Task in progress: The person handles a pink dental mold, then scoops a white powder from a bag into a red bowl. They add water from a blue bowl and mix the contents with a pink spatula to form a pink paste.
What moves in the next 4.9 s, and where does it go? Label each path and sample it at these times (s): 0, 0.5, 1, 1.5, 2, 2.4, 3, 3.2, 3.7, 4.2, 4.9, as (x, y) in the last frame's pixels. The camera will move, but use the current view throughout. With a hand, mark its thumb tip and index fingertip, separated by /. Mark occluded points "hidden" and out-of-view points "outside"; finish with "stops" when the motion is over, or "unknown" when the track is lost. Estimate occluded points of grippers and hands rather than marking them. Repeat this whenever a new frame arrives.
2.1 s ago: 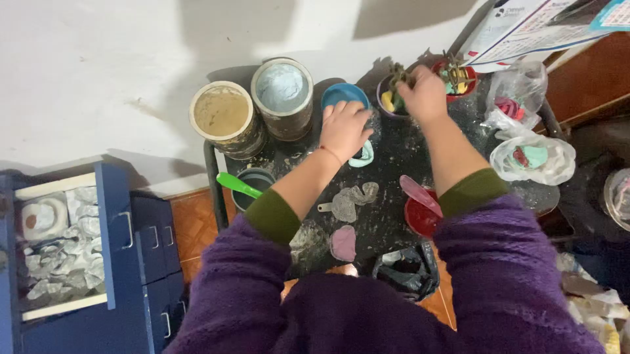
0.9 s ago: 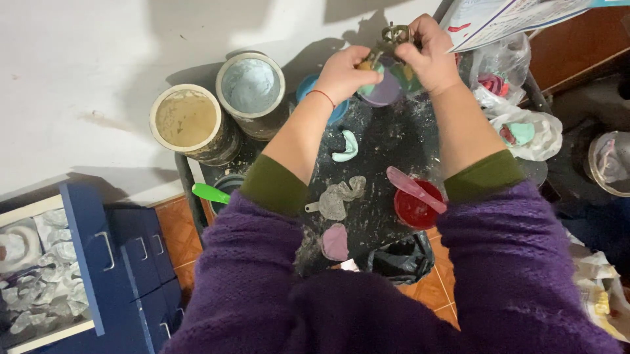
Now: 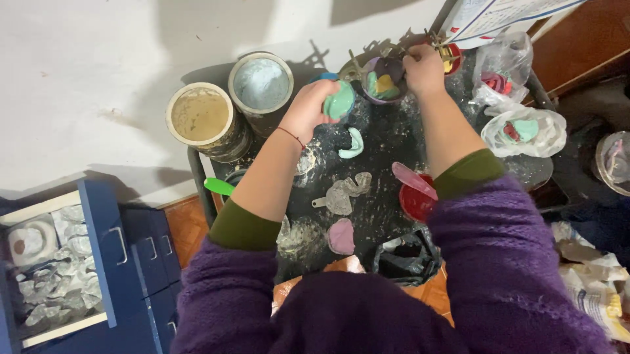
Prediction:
green and yellow dental model on metal articulator: (338, 100) (434, 144) (568, 271) (509, 271) (447, 269) (424, 267) (426, 289) (449, 305) (476, 323) outside outside
second green and yellow dental model on metal articulator: (382, 84) (384, 106) stops
metal impression tray with pink dental mold: (341, 237) (341, 237) (341, 237) (340, 242) (338, 239) (336, 238) (406, 285) (436, 305) (472, 331) (537, 351) outside
left hand: (334, 84)/(344, 89) (455, 133)/(441, 130) (406, 243)/(399, 203) (341, 266)/(329, 230) (339, 261)/(330, 227) (339, 260)/(330, 228) (401, 316)/(417, 274) (430, 337)/(454, 296) outside/(504, 325) outside outside
right hand: (408, 57)/(411, 50) (470, 144)/(456, 140) (577, 295)/(566, 279) (511, 289)/(524, 282) (451, 289)/(460, 265) (427, 287)/(435, 264) (427, 309)/(445, 283) (447, 328)/(471, 303) (466, 345)/(500, 323) outside outside

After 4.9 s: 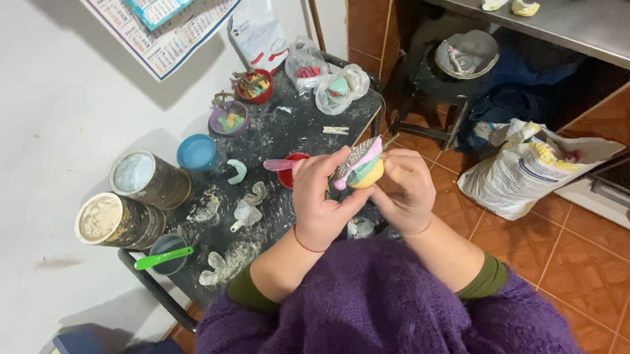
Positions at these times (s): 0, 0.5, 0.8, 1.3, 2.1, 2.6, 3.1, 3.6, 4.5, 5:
green and yellow dental model on metal articulator: (367, 173) (382, 175) (390, 173) (436, 142) (410, 166) (384, 158) (387, 154) (390, 152) (383, 139) (381, 149)
metal impression tray with pink dental mold: (357, 162) (375, 164) (384, 163) (456, 131) (430, 155) (400, 172) (397, 171) (400, 163) (392, 138) (396, 174)
left hand: (371, 187)/(346, 148) (383, 189)/(364, 150) (389, 186)/(373, 146) (405, 170)/(396, 142) (376, 179)/(384, 171) (365, 182)/(372, 172) (358, 177)/(356, 171) (366, 165)/(365, 159) (358, 151)/(368, 145) (366, 177)/(368, 175)
right hand: (362, 181)/(386, 162) (373, 180)/(405, 164) (378, 175)/(413, 161) (416, 157)/(437, 120) (418, 175)/(433, 141) (416, 168)/(390, 105) (398, 182)/(378, 109) (427, 189)/(402, 155) (414, 179)/(447, 122) (447, 184)/(438, 113)

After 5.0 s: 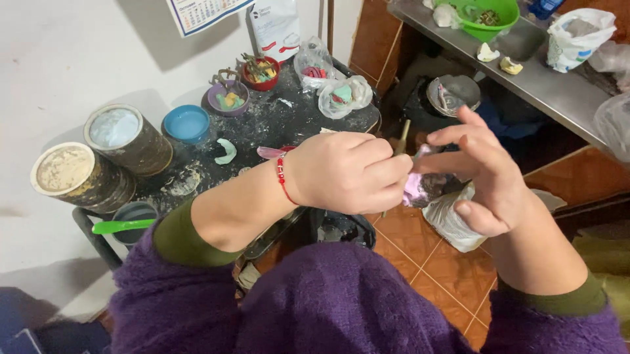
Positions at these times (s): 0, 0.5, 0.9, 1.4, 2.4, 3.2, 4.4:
green and yellow dental model on metal articulator: (406, 157) (395, 165) (401, 131) (385, 127) (356, 172) (347, 170) (343, 165)
metal impression tray with pink dental mold: (426, 179) (422, 172) (398, 116) (378, 113) (360, 155) (342, 154) (335, 148)
left hand: (385, 182)/(390, 179) (376, 167)/(388, 166) (355, 140)/(351, 129) (346, 141)/(340, 129) (341, 165)/(335, 152) (333, 156)/(325, 144) (331, 149)/(320, 145)
right hand: (454, 201)/(463, 134) (481, 193)/(512, 128) (461, 214)/(521, 160) (383, 220)/(411, 176) (349, 216)/(386, 185) (393, 246)/(439, 161) (381, 249)/(461, 182)

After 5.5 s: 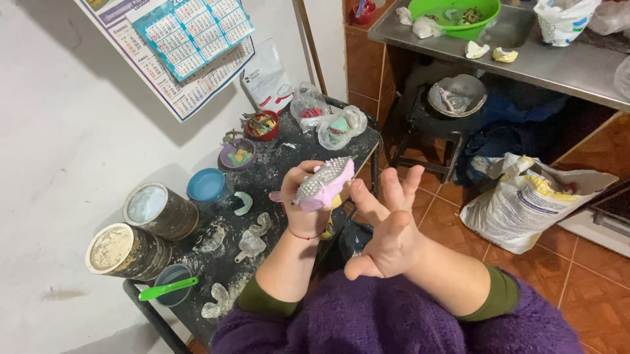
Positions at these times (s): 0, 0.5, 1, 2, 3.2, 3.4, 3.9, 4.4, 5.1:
green and yellow dental model on metal articulator: (334, 200) (328, 192) (329, 195) (343, 189) (323, 174) (329, 186) (306, 197) (212, 217) (257, 184)
metal impression tray with pink dental mold: (325, 183) (316, 180) (323, 178) (341, 172) (337, 154) (346, 177) (326, 185) (211, 206) (257, 178)
left hand: (323, 186)/(314, 181) (307, 182)/(301, 171) (312, 179)/(312, 179) (328, 186)/(318, 183) (307, 196)/(312, 185) (317, 212)/(318, 205) (300, 220)/(289, 222) (208, 231)/(209, 230) (252, 194)/(253, 194)
right hand: (348, 274)/(405, 214) (393, 258)/(442, 178) (360, 272)/(411, 186) (348, 253)/(411, 217) (407, 225)/(458, 166) (410, 223)/(459, 163) (424, 206)/(459, 155) (324, 223)/(311, 195) (324, 208)/(303, 198)

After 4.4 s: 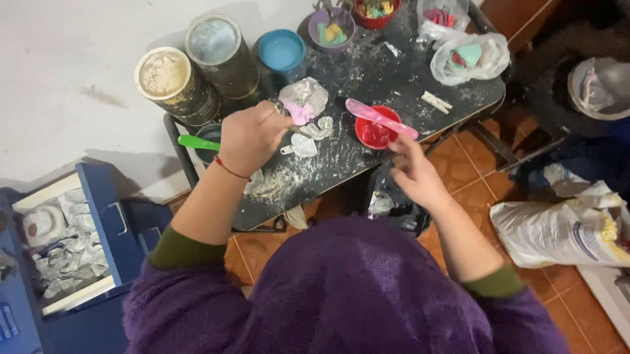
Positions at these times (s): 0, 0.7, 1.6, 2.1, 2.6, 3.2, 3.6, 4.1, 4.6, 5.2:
green and yellow dental model on metal articulator: (299, 114) (343, 92) (351, 91) stops
metal impression tray with pink dental mold: (303, 100) (346, 86) (354, 88) stops
pink spatula: (382, 119) (382, 119) (382, 119) (382, 119) (382, 119) (420, 113) (417, 107) (411, 130) (425, 149) (420, 127)
red mixing bowl: (378, 128) (392, 127) (395, 123) (390, 123) (402, 133) (401, 131) (397, 126) stops
left hand: (286, 127)/(289, 128) (331, 100)/(332, 101) (333, 105)/(335, 105) (375, 134)/(385, 104) (404, 145)/(420, 97) (397, 159)/(414, 94) (365, 156)/(330, 90) (400, 158)/(403, 92) (406, 141)/(413, 93) (411, 156)/(412, 91)
right hand: (395, 173)/(400, 137) (403, 157)/(388, 135) (400, 144)/(396, 133) (406, 157)/(421, 125) (415, 161)/(417, 133) (426, 135)/(428, 110) (433, 136)/(431, 124) (424, 146)/(425, 151) (433, 165)/(438, 174) (416, 151)/(421, 130)

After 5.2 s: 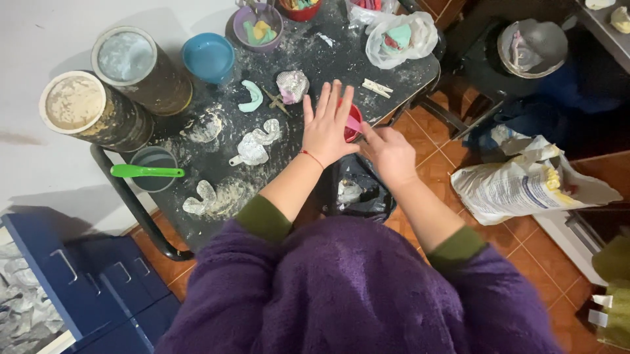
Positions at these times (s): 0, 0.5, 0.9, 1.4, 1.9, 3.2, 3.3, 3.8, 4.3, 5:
pink spatula: (356, 126) (365, 136) (379, 136) (365, 136) (364, 129) (374, 99) (385, 100) (394, 135) (418, 176) (415, 167)
red mixing bowl: (344, 121) (347, 122) (343, 122) (345, 125) (342, 124) (335, 123) (340, 124) (363, 150) (376, 158) (386, 144)
left hand: (359, 152)/(347, 86) (353, 138)/(348, 84) (353, 150)/(348, 86) (352, 136)/(350, 85) (353, 152)/(348, 87) (326, 148)/(314, 116) (325, 142)/(317, 111) (338, 126)/(364, 118) (373, 133)/(386, 132) (379, 132)/(404, 112)
right hand: (362, 146)/(363, 125) (391, 168)/(379, 143) (394, 154)/(393, 151) (378, 143)/(381, 154) (379, 146)/(379, 135) (372, 119)/(364, 123) (383, 123)/(369, 129) (400, 163)/(404, 138) (444, 190)/(431, 160) (428, 200)/(429, 166)

